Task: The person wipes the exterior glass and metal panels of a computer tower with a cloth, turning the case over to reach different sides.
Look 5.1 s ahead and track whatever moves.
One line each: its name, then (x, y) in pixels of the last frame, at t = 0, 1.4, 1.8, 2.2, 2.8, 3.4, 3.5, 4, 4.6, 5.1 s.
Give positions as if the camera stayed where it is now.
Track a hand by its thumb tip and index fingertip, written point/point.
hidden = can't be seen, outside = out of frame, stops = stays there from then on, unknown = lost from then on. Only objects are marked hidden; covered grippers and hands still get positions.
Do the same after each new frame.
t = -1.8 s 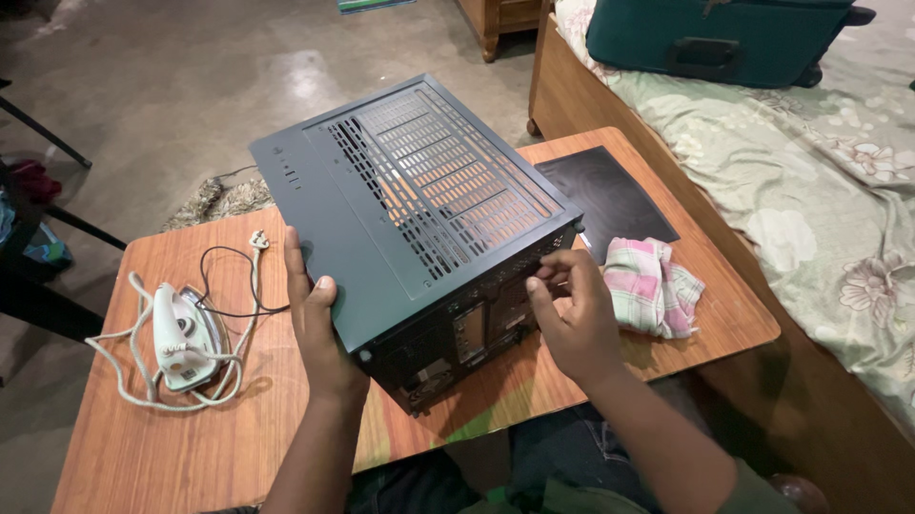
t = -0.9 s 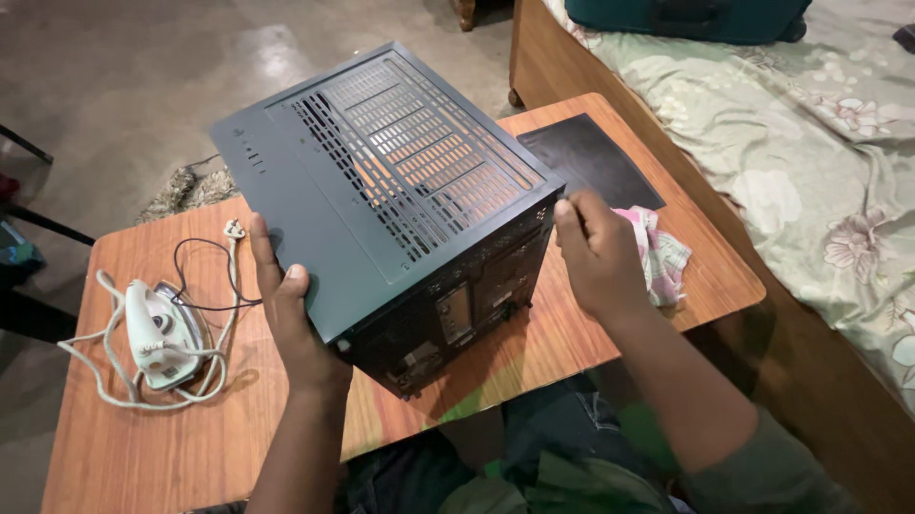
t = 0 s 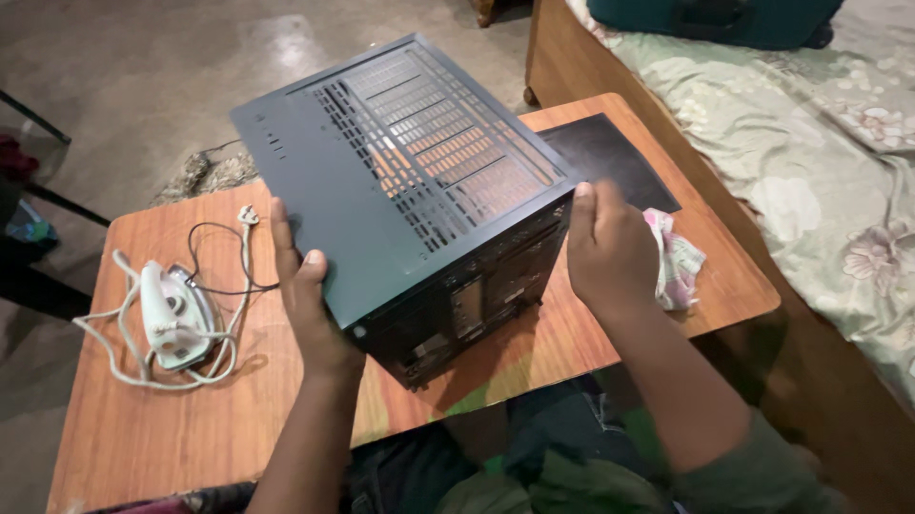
left hand: (316, 259)/(282, 198) (360, 334)/(357, 306) (358, 342)/(358, 312) (354, 340)/(361, 307) (350, 346)/(361, 312) (330, 331)/(316, 295) (302, 307)/(273, 265) (357, 241)/(322, 180) stops
right hand: (582, 186)/(589, 213) (585, 187)/(596, 211) (596, 185)/(576, 215) (577, 190)/(570, 227) (579, 203)/(609, 234) (606, 220)/(611, 219) (595, 211)/(612, 217) (581, 198)/(597, 217) (579, 201)/(576, 224) (584, 199)/(578, 232)

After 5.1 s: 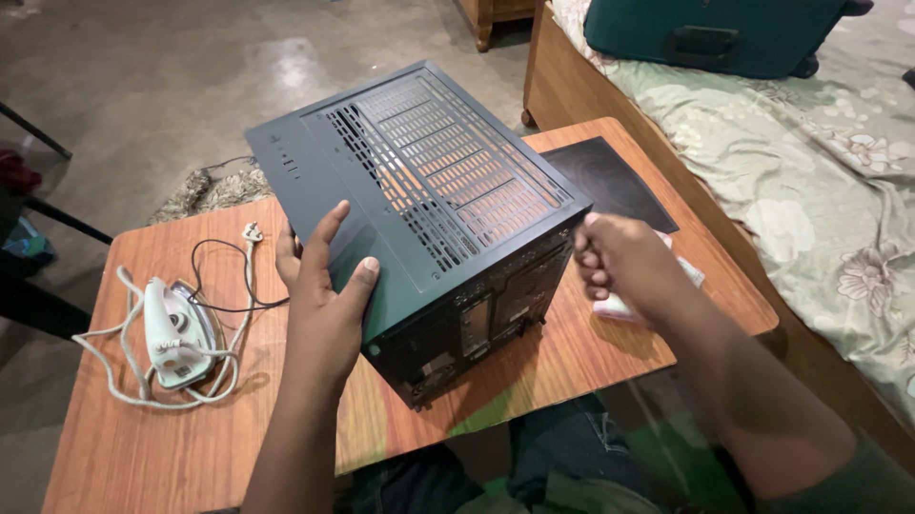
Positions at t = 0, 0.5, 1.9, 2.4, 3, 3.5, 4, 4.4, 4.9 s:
right hand: (589, 224)/(584, 255) (591, 218)/(585, 248) (586, 222)/(593, 242) (585, 230)/(601, 238) (591, 225)/(591, 251) (592, 214)/(592, 239) (591, 218)/(583, 247) (587, 225)/(583, 240) (591, 233)/(600, 224)

